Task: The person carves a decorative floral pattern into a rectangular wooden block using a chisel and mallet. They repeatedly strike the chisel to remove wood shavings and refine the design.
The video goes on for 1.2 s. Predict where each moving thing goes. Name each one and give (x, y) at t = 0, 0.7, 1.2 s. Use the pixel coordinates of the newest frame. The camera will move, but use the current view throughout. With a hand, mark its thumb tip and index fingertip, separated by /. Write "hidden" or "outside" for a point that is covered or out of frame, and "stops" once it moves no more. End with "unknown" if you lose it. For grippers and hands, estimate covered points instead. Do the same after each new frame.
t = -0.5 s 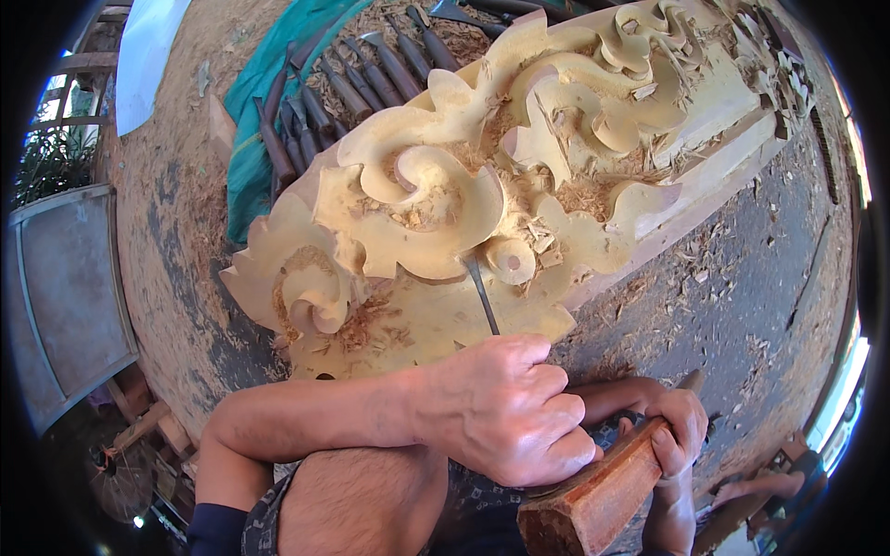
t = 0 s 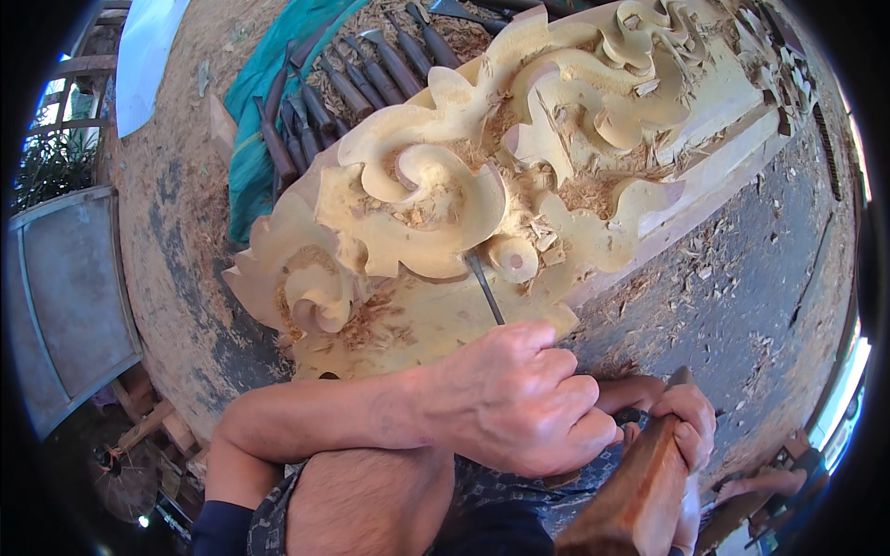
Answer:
wooden-handled chisel: (506, 334) (635, 394) (428, 245)
brown wooden mallet: (642, 486) (723, 418) (752, 231)
left hand: (598, 428)/(540, 425) (712, 427)/(685, 389) (484, 176)/(476, 179)
right hand: (624, 420)/(666, 433) (652, 366)/(702, 345) (688, 335)/(756, 257)

